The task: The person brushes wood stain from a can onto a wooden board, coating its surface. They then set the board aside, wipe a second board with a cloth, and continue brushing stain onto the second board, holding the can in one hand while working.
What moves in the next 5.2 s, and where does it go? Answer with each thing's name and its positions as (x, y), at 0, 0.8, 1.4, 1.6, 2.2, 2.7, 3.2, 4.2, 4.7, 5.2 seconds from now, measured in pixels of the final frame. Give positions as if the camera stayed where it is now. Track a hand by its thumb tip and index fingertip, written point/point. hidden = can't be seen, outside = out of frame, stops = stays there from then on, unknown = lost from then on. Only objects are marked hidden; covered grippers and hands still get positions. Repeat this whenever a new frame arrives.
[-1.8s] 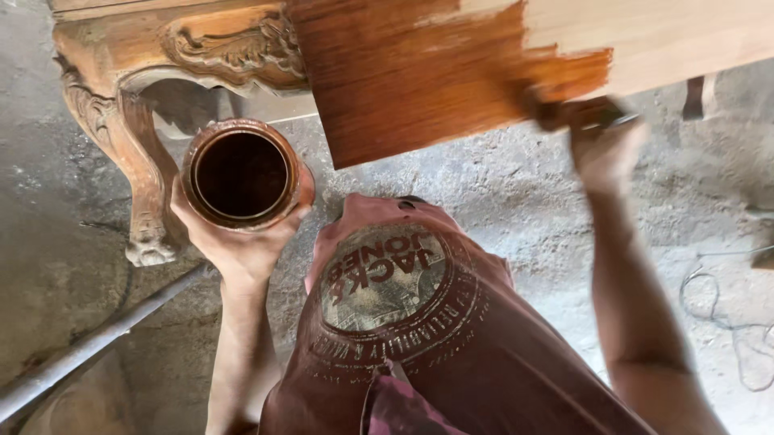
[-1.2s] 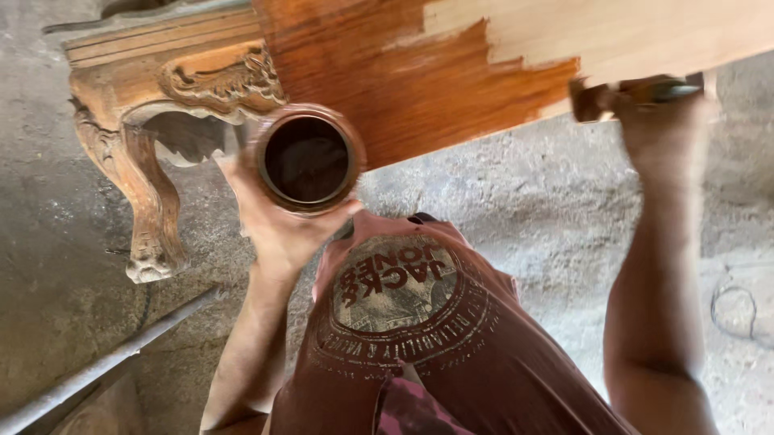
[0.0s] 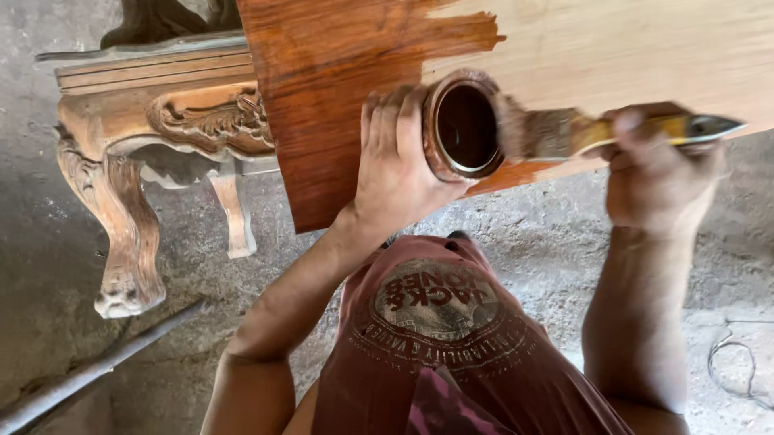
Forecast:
open can of wood stain: (457, 127) (283, 139) (255, 178) (260, 178) (264, 188) (226, 190) (210, 201) (222, 192) (261, 187) (314, 163)
yellow-handled paintbrush: (605, 132) (652, 54) (666, 17) (415, 56) (365, 31) outside outside outside (561, 64) (650, 110)
left hand: (478, 167)/(419, 91) (339, 177)/(223, 133) (319, 203)/(197, 176) (321, 205)/(208, 175) (325, 215)/(209, 185) (298, 215)/(182, 192) (278, 221)/(166, 205) (287, 215)/(180, 198) (320, 214)/(209, 191) (363, 201)/(264, 153)
right hand: (639, 120)/(629, 134) (630, 39)/(633, 53) (602, 13)/(588, 31) (439, 60)/(441, 70) (410, 12)/(405, 17) outside outside outside (528, 54)/(526, 72) (663, 104)/(649, 104)

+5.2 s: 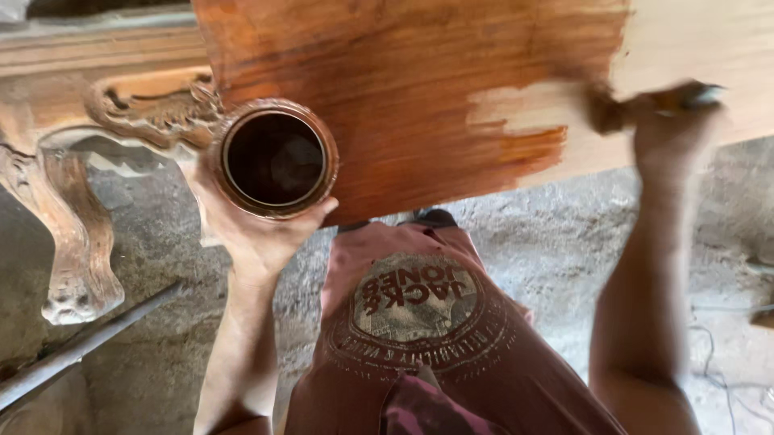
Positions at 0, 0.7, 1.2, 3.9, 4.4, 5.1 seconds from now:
open can of wood stain: (275, 160) (378, 142) (411, 132) (389, 145) (405, 150) (433, 140)
yellow-handled paintbrush: (647, 105) (585, 197) (503, 135) outside outside outside
left hand: (331, 202)/(215, 149) (404, 171)/(324, 107) (435, 174)/(361, 89) (438, 174)/(334, 138) (458, 178)/(355, 145) (475, 169)/(389, 133)
right hand: (662, 99)/(646, 99) (580, 187)/(591, 173) (468, 134)/(484, 123) outside unknown

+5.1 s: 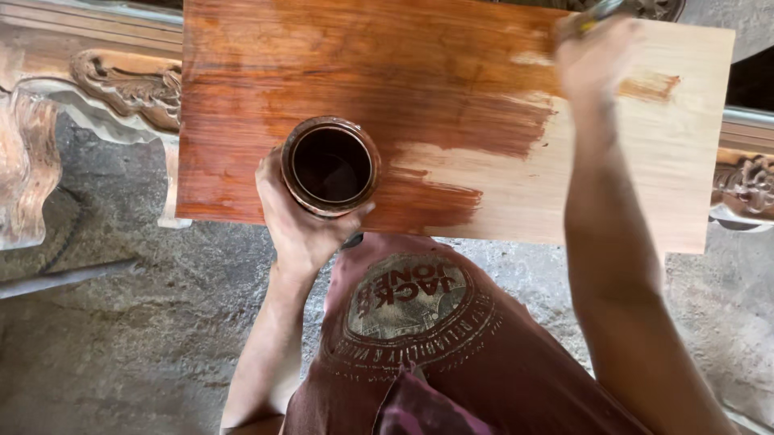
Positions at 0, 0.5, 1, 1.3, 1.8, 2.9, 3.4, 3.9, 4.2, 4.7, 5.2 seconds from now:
open can of wood stain: (329, 167) (408, 168) (453, 178) (459, 157) (441, 155) (418, 154) (422, 142) (399, 139) (419, 143) (457, 145) (450, 146)
yellow-handled paintbrush: (587, 22) (605, 162) (503, 188) (615, 181) (499, 118) (458, 54) (514, 7) (605, 19) (711, 39) (724, 56) (736, 71)
left hand: (369, 203)/(285, 148) (422, 205)/(369, 137) (465, 212)/(429, 138) (468, 200)/(429, 123) (453, 205)/(415, 119) (444, 204)/(382, 123) (450, 195)/(381, 108) (434, 187)/(361, 112) (442, 192)/(385, 111) (472, 195)/(434, 110) (470, 197)/(424, 113)
right hand: (580, 25)/(579, 20) (586, 153)/(597, 148) (476, 181)/(488, 173) (635, 176)/(629, 183) (532, 120)/(532, 116) (510, 54)/(506, 38) (529, 3)/(533, 17) (602, 20)/(605, 23) (725, 22)/(708, 9) unknown

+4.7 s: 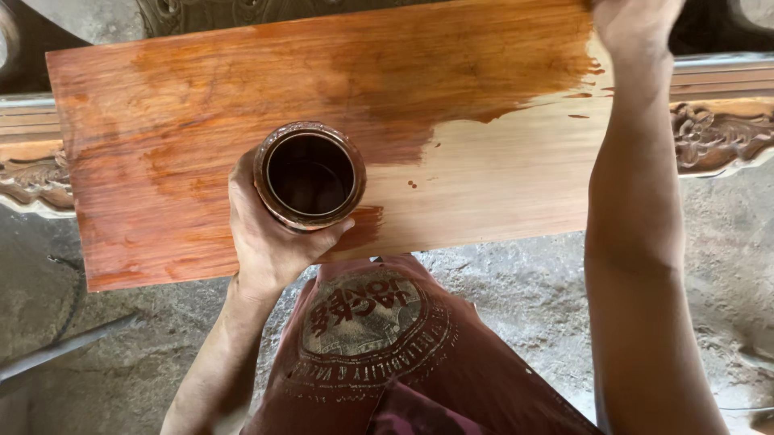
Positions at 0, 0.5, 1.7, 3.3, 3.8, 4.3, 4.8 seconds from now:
open can of wood stain: (310, 175) (309, 176) (287, 184) (333, 173) (376, 172) (369, 177) (279, 234)
yellow-handled paintbrush: (610, 9) (632, 20) (613, 114) (650, 23) (618, 36) (646, 25) (608, 227)
left hand: (349, 219)/(264, 149) (353, 220)/(265, 151) (334, 229)/(245, 165) (377, 219)/(293, 150) (411, 219)/(338, 147) (407, 223)/(327, 159) (333, 270)/(236, 226)

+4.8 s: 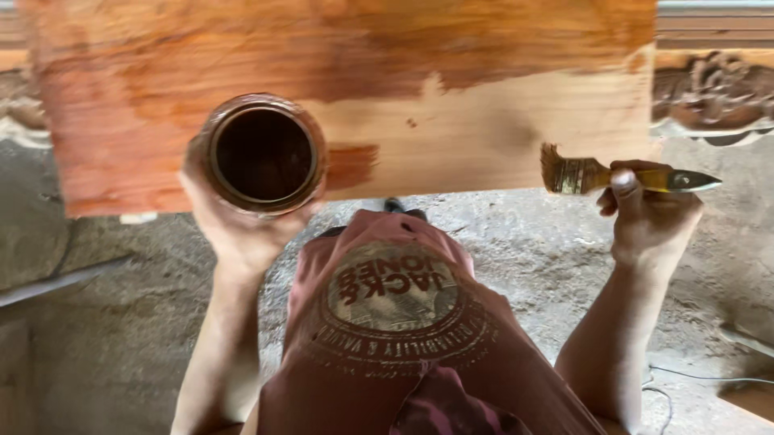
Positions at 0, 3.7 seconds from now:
open can of wood stain: (262, 156) (147, 295)
yellow-handled paintbrush: (623, 178) (229, 111)
left hand: (321, 202)/(214, 142) (205, 325)/(94, 290)
right hand: (619, 167)/(614, 163) (249, 119)/(251, 120)

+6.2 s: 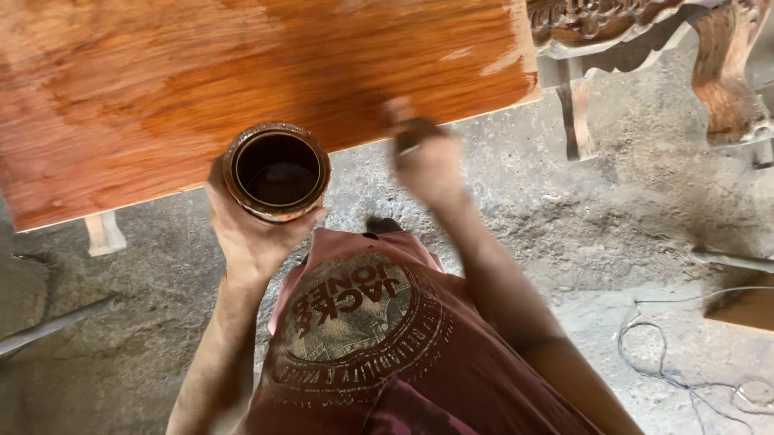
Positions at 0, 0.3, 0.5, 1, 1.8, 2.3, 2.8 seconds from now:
open can of wood stain: (276, 172) (290, 168) (290, 173) (301, 170) (255, 166) (251, 175) (242, 189)
yellow-handled paintbrush: (405, 135) (563, 90) (560, 96) (544, 1) (448, 42) outside outside
left hand: (324, 208)/(232, 157) (336, 206)/(244, 148) (337, 210)/(247, 151) (341, 209)/(255, 145) (311, 197)/(216, 157) (306, 201)/(206, 162) (298, 213)/(198, 182)
right hand: (423, 115)/(420, 120) (544, 74)/(536, 91) (553, 87)/(554, 96) (531, 1)/(525, 5) (453, 41)/(450, 49) outside/(390, 16) outside

